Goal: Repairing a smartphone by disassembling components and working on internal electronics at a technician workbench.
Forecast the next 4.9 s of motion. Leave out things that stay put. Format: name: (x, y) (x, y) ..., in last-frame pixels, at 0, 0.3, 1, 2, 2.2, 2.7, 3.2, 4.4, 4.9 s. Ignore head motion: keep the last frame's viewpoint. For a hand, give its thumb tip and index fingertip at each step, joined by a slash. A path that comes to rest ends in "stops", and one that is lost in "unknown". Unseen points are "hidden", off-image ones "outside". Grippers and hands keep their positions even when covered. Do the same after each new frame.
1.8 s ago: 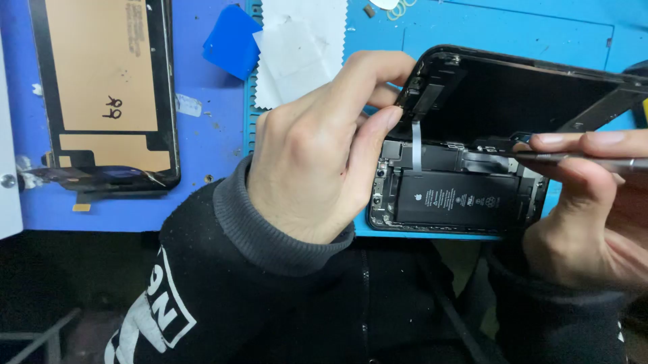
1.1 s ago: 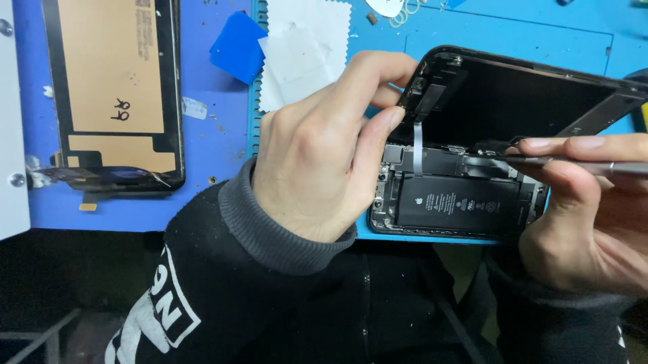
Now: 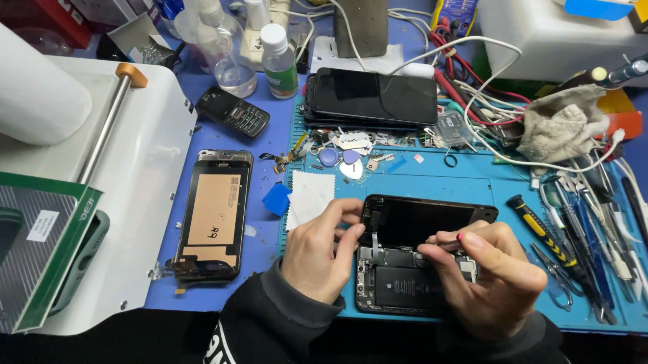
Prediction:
iPhone display panel: (427, 218) (431, 222) (430, 225) (419, 226) (417, 225) (414, 223) (417, 223) (424, 216) (422, 208)
silver screwdriver with red cap: (448, 244) (450, 247) (448, 253) (472, 249) (470, 251) (472, 248) (476, 251) hidden hidden
right hand: (425, 249)/(481, 235) (434, 252)/(479, 240) (460, 253)/(486, 239) (482, 255)/(483, 244) (485, 258)/(480, 249) (477, 244)/(480, 229) (493, 265)/(491, 248) unknown

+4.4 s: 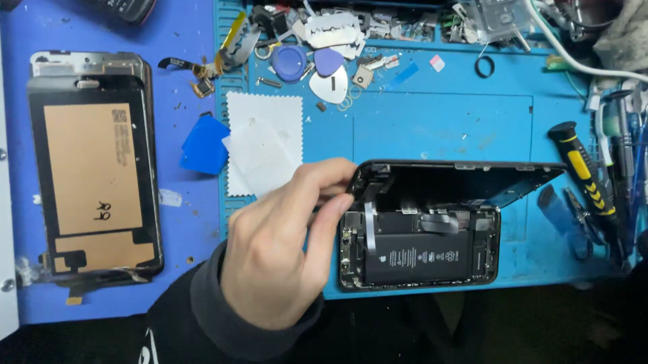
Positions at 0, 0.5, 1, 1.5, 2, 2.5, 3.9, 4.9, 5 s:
iPhone display panel: (451, 184) (451, 172) (442, 163) (446, 165) (449, 166) (452, 169) (456, 176) (435, 159) (435, 158)
silver screwdriver with red cap: hidden hidden (544, 65) (533, 59) (541, 66) (550, 102) (606, 177) (521, 208) (521, 208)
left hand: (340, 196)/(347, 171) (342, 189)/(342, 165) (340, 183)/(341, 155) (341, 183)/(345, 157) (346, 184)/(347, 159) (344, 185)/(347, 161) (345, 185)/(352, 157) (340, 186)/(336, 151) (341, 186)/(337, 152)

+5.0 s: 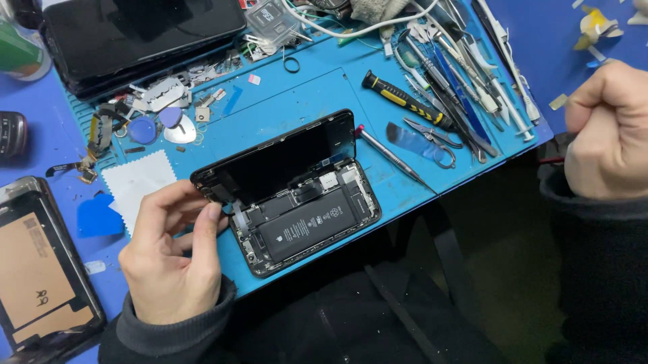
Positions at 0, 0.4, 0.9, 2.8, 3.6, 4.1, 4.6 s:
iPhone display panel: (276, 157) (280, 156) (270, 168) (264, 168) (274, 166) (255, 169) (230, 171)
black curved tweezers: hidden hidden hidden hidden (478, 134) (382, 211) (365, 218)
left hand: (213, 207)/(196, 184) (213, 204)/(196, 182) (197, 209)/(184, 188) (193, 210)/(182, 187) (210, 203)/(195, 185) (211, 202)/(192, 187) (199, 213)/(180, 187)
right hand: (603, 125)/(575, 136) (540, 94)/(525, 112) (458, 143)/(471, 140) unknown

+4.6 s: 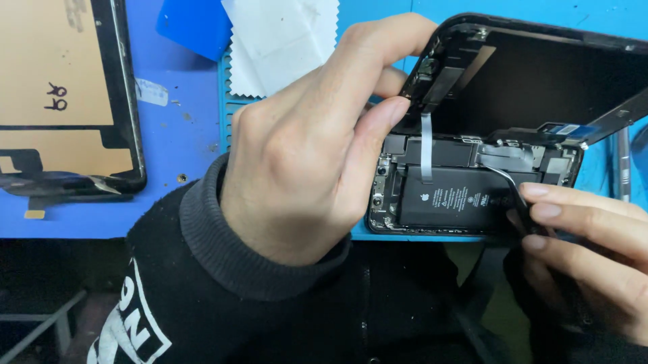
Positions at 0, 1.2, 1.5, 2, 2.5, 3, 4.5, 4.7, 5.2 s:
black curved tweezers: (537, 238) (530, 237) (530, 238) (523, 235) (521, 233) (540, 246) (558, 239) stops
left hand: (365, 114)/(399, 50) (367, 114)/(403, 51) (370, 114)/(402, 53) (369, 112)/(404, 60) (374, 112)/(403, 68) (380, 107)/(402, 67) (375, 112)/(400, 68) (381, 107)/(399, 68) (378, 110)/(401, 58)
right hand: (523, 247)/(536, 234) (519, 241)/(538, 221) (525, 244)/(537, 227) (534, 249)/(520, 208) (530, 253)/(516, 210) (557, 259)/(545, 223) (577, 245)/(564, 215) (575, 241)/(555, 211) (576, 244)/(551, 211)

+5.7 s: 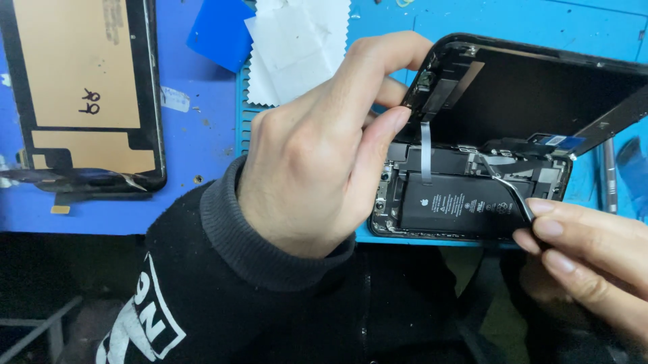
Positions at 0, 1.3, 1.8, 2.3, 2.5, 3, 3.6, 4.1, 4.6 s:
iPhone display panel: (526, 96) (538, 104) (538, 102) (521, 99) (520, 98) (504, 95) (505, 89) stops
black curved tweezers: (543, 241) (546, 216) (545, 204) (548, 201) (545, 200) (539, 193) (547, 192) (535, 199) (534, 206)
left hand: (386, 114)/(406, 61) (401, 117)/(417, 61) (401, 117)/(423, 50) (396, 116)/(419, 25) (387, 119)/(411, 25) (386, 125)/(395, 23) (485, 163)/(514, 93) (501, 176)/(502, 135) (506, 173)/(492, 134)
right hand: (565, 260)/(547, 223) (513, 197)/(537, 155) (516, 179)/(525, 163) (510, 178)/(523, 151) (510, 176)/(523, 148) (512, 170)/(522, 151) (513, 164)/(526, 138) (525, 191)/(517, 144) (518, 189)/(522, 145)

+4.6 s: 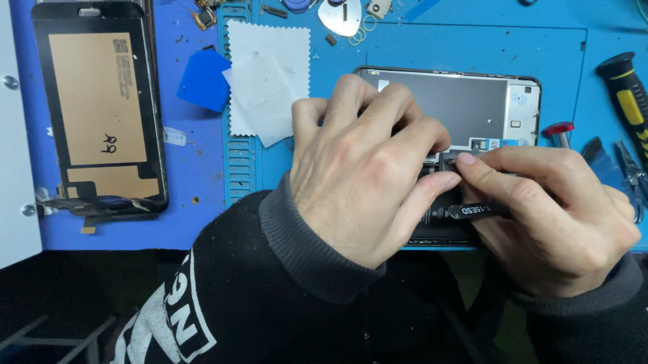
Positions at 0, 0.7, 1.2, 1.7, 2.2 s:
black curved tweezers: (488, 210) (488, 213) (562, 234) (497, 245) (633, 269)
left hand: (449, 183)/(434, 150) (453, 186)/(450, 150) (454, 180)/(432, 137) (451, 202)/(436, 156) (452, 189)/(451, 147)
right hand: (477, 195)/(468, 157) (475, 200)/(471, 163) (502, 201)/(523, 172) (493, 206)/(462, 165) (524, 210)/(526, 181)

